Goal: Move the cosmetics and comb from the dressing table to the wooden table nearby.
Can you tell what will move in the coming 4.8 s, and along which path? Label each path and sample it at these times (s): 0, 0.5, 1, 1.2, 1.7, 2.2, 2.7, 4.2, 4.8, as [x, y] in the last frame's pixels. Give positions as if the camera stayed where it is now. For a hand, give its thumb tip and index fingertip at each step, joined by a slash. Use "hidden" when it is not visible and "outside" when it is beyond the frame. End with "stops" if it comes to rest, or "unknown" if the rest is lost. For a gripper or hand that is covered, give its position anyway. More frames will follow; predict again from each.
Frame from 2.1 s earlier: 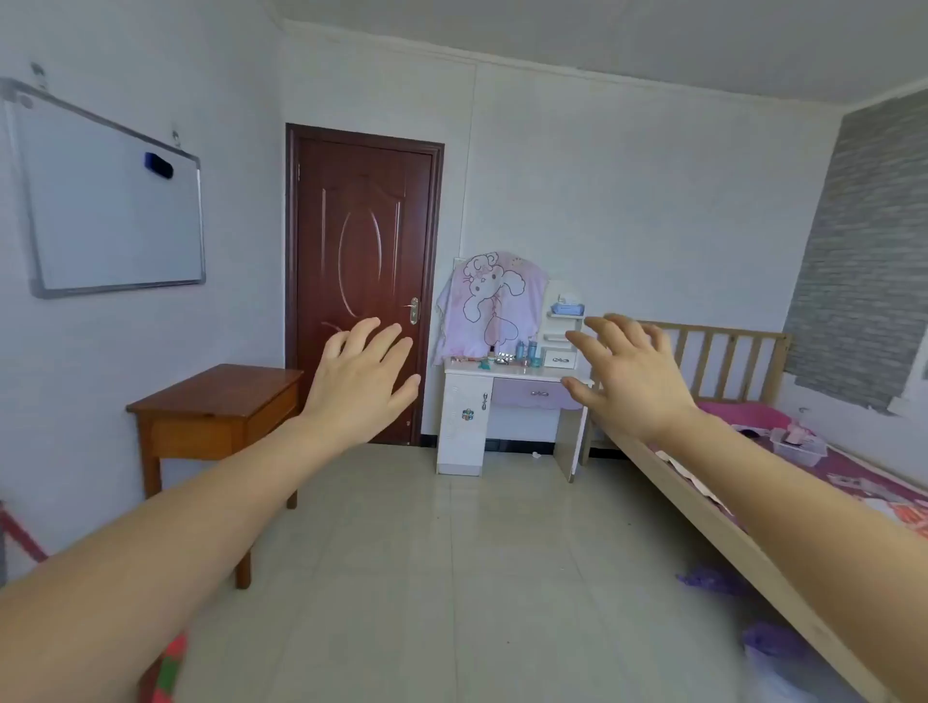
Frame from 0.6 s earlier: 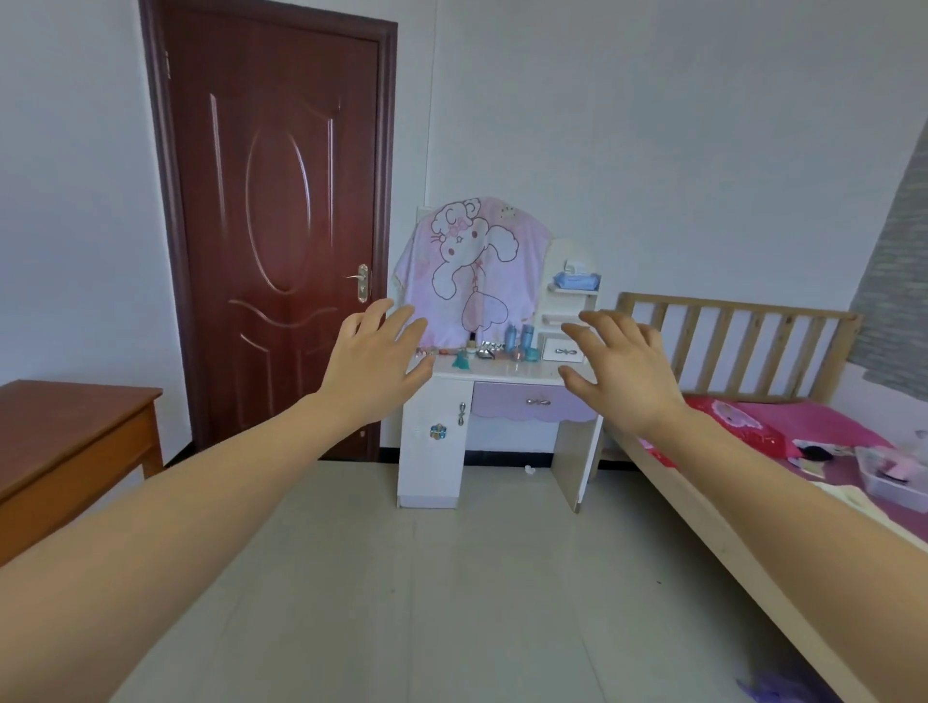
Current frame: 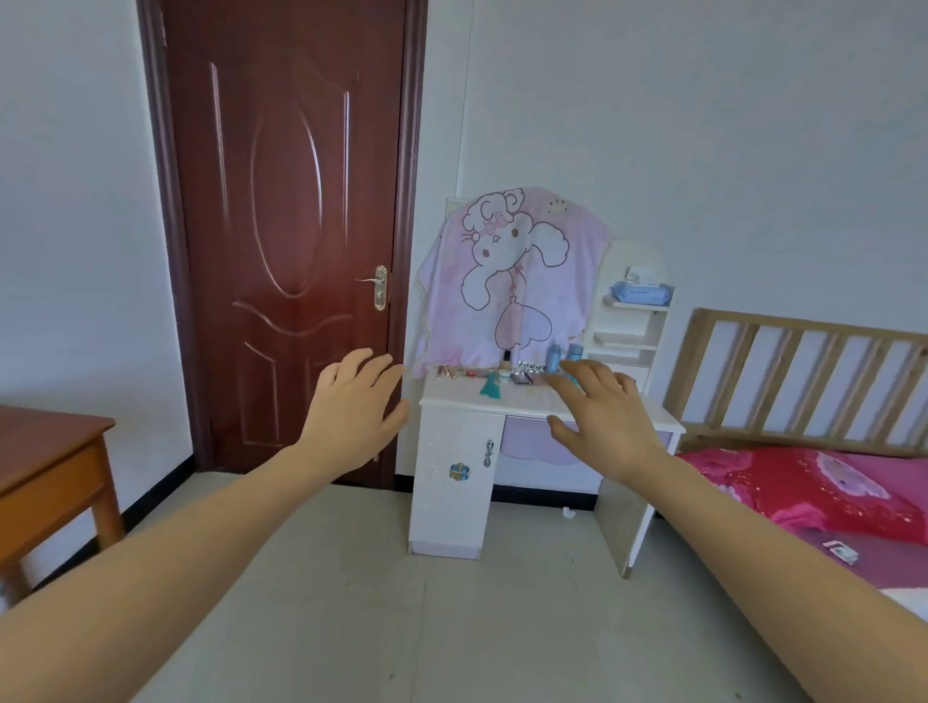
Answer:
gold mascara tube: hidden hidden hidden [451, 371] [451, 371] [451, 371] [451, 371] [458, 351] [477, 352]
left hand: [408, 397]/[394, 377] [434, 344]/[429, 338] [470, 321]/[468, 309] [439, 334]/[435, 323] [413, 347]/[410, 342] [440, 371]/[435, 368] [434, 379]/[428, 378] [440, 369]/[437, 371] [445, 371]/[441, 370]
right hand: [548, 412]/[543, 368] [532, 364]/[530, 336] [527, 332]/[525, 318] [495, 339]/[492, 329] [464, 354]/[464, 348] [478, 371]/[478, 370] [463, 379]/[463, 379] [460, 355]/[460, 351] [478, 355]/[478, 351]

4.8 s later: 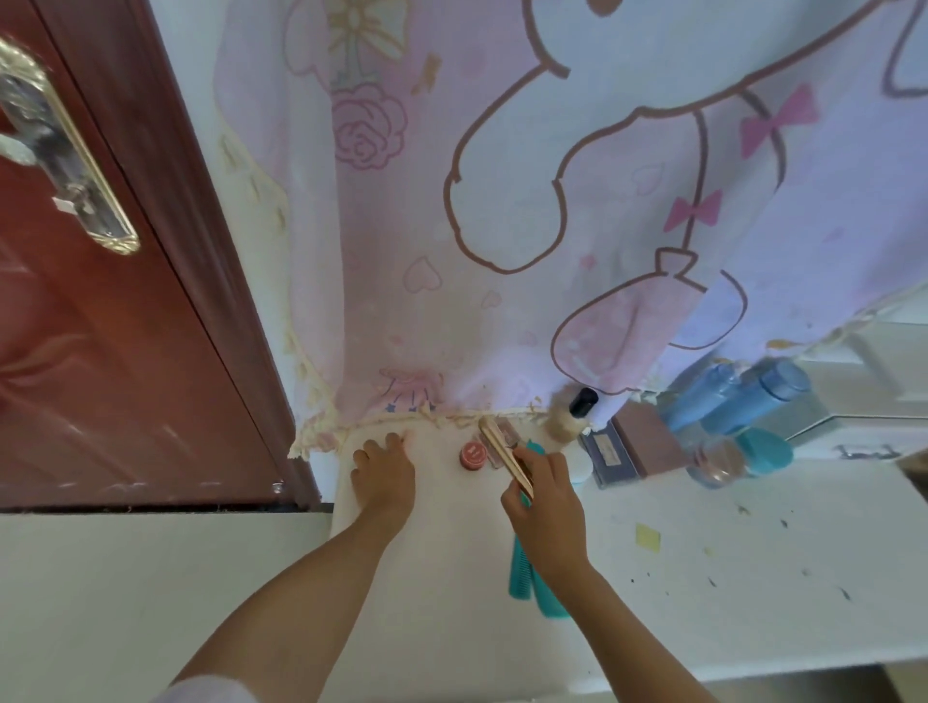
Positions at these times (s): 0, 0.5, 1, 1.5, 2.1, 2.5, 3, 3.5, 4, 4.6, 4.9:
brown cosmetic pencil with silver cap: [383, 456] [388, 461] [282, 506] outside hidden hidden hidden hidden hidden hidden hidden
pink lip gloss tube: hidden [405, 466] [306, 489] outside hidden hidden hidden hidden hidden hidden hidden
gold mascara tube: [508, 459] [479, 478] [376, 478] outside hidden hidden hidden hidden hidden hidden hidden
left hand: [400, 456]/[388, 442] [403, 483]/[390, 453] [312, 511]/[301, 492] outside unknown
right hand: [514, 481]/[511, 449] [486, 503]/[485, 473] [395, 493]/[383, 456] outside unknown

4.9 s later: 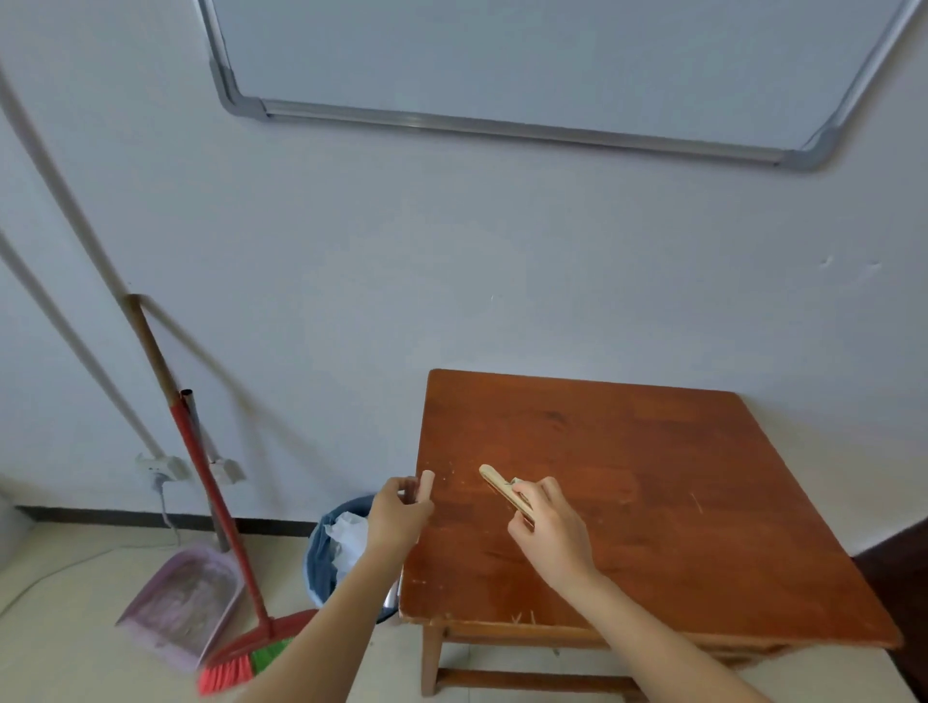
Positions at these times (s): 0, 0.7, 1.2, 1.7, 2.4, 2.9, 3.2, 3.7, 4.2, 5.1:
brown cosmetic pencil with silver cap: [406, 494] [453, 380] [448, 371] [457, 392] [458, 394] [458, 394] [458, 394] [458, 394] [458, 394] hidden
pink lip gloss tube: [425, 486] [465, 383] [467, 381] [468, 388] [468, 388] [468, 388] [468, 388] [468, 388] [468, 388] hidden
gold mascara tube: [508, 491] [522, 423] [515, 414] [479, 381] [489, 389] [483, 386] [483, 386] [483, 386] [483, 386] hidden
beige hair scrunchie: hidden hidden hidden hidden [487, 340] [486, 353] [491, 354] [473, 363] [453, 373] hidden
left hand: [426, 496]/[414, 482] [460, 379]/[455, 380] [467, 366]/[449, 373] [456, 399]/[448, 385] [457, 404]/[452, 394] [451, 405]/[448, 394] [445, 398]/[441, 383] [522, 394]/[531, 375] [603, 619]/[648, 602] unknown
right hand: [513, 516]/[509, 484] [524, 443]/[526, 421] [516, 430]/[518, 411] [476, 393]/[483, 387] [484, 387]/[480, 382] [484, 393]/[485, 377] [497, 391]/[492, 370] [595, 429]/[600, 412] outside unknown

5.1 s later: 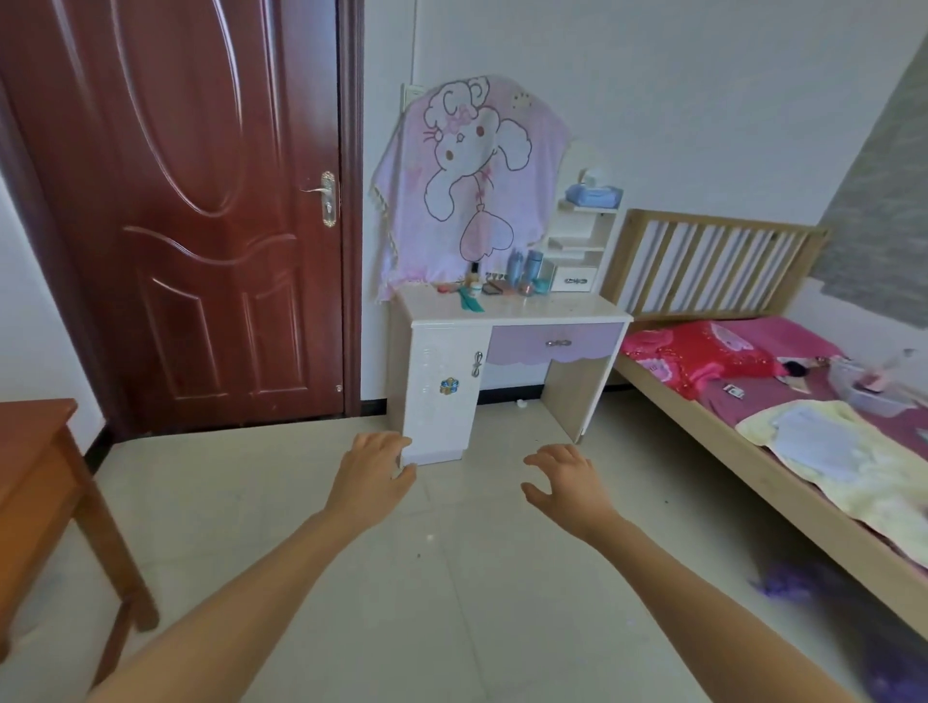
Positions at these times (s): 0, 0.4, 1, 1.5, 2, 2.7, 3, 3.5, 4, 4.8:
left hand: [408, 456]/[406, 433] [425, 398]/[424, 382] [490, 353]/[486, 346] [516, 328]/[510, 323] [467, 315]/[460, 313] [447, 295]/[441, 293] [448, 290]/[441, 289] [440, 287]/[435, 287] [436, 288]/[431, 287] [440, 288]/[439, 287]
right hand: [522, 476]/[522, 449] [525, 420]/[523, 396] [554, 379]/[554, 364] [564, 334]/[559, 324] [518, 308]/[513, 299] [484, 294]/[479, 289] [470, 286]/[464, 283] [456, 286]/[450, 283] [449, 294]/[442, 290] [457, 288]/[453, 280]

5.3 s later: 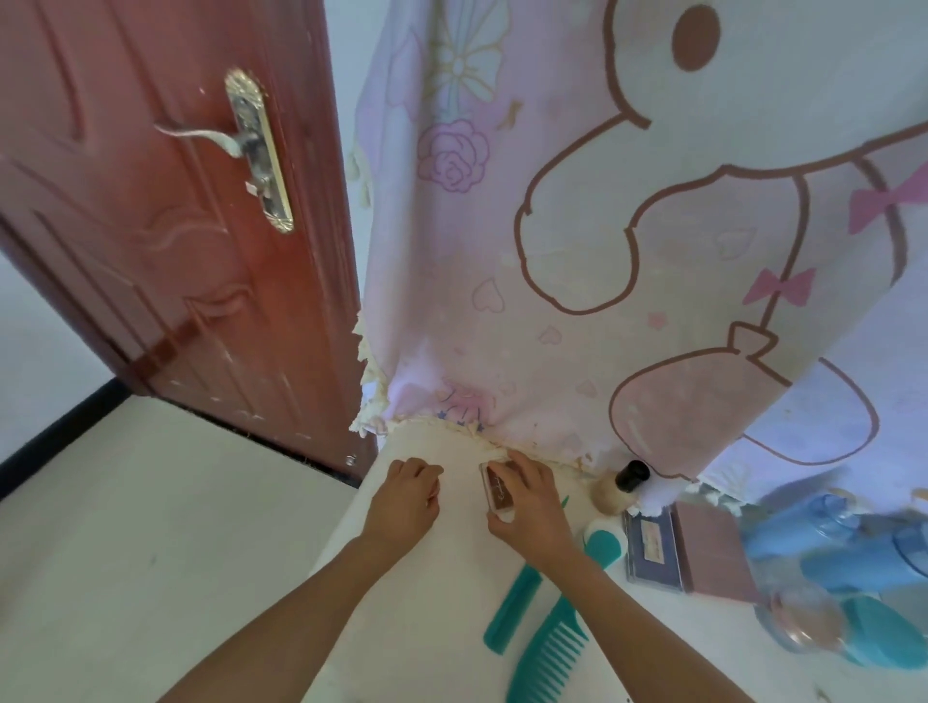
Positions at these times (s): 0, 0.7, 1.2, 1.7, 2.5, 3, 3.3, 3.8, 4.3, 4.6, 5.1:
square brown makeup compact: [497, 488] [421, 576] outside hidden hidden hidden hidden hidden hidden hidden outside
left hand: [430, 486]/[441, 457] [327, 639]/[328, 595] outside unknown
right hand: [486, 509]/[489, 459] [419, 608]/[397, 553] outside unknown

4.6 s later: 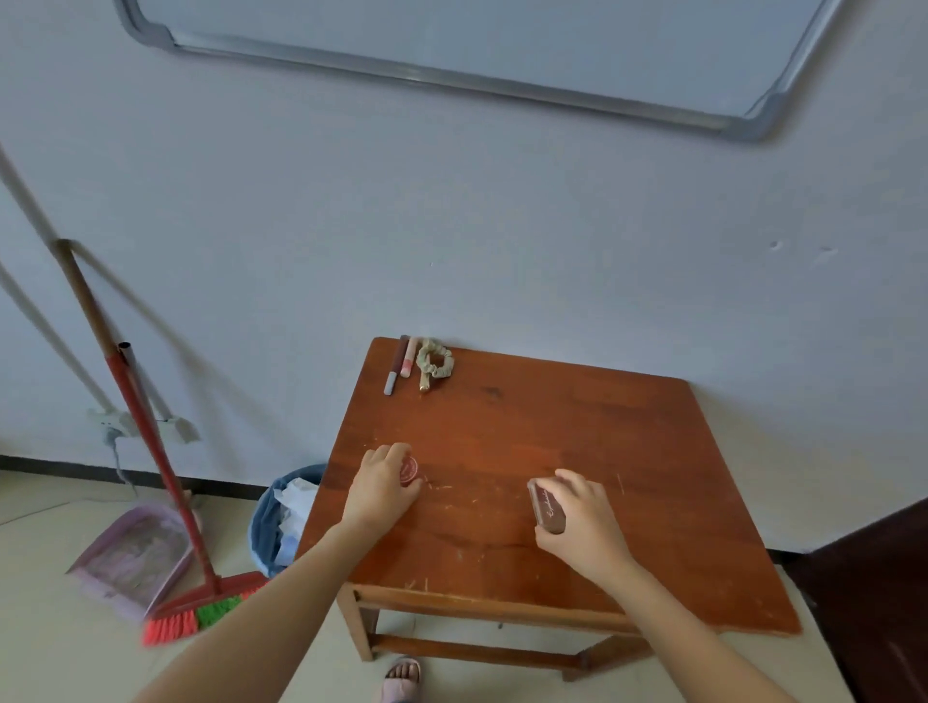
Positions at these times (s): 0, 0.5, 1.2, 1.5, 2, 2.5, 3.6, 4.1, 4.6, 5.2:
small round red jar: [407, 468] [417, 392] [411, 389] [411, 389] [411, 389] [411, 389] [411, 389] hidden hidden hidden
square brown makeup compact: [547, 507] [546, 445] [485, 411] [466, 382] [457, 367] [467, 365] [467, 365] hidden hidden hidden
left hand: [421, 473]/[410, 443] [423, 395]/[416, 376] [399, 431]/[384, 407] [398, 431]/[383, 411] [399, 433]/[384, 415] [399, 431]/[383, 411] outside unknown
right hand: [531, 522]/[533, 472] [529, 452]/[535, 416] [474, 420]/[475, 390] [458, 389]/[463, 363] [449, 372]/[458, 354] [448, 423]/[453, 396] outside unknown

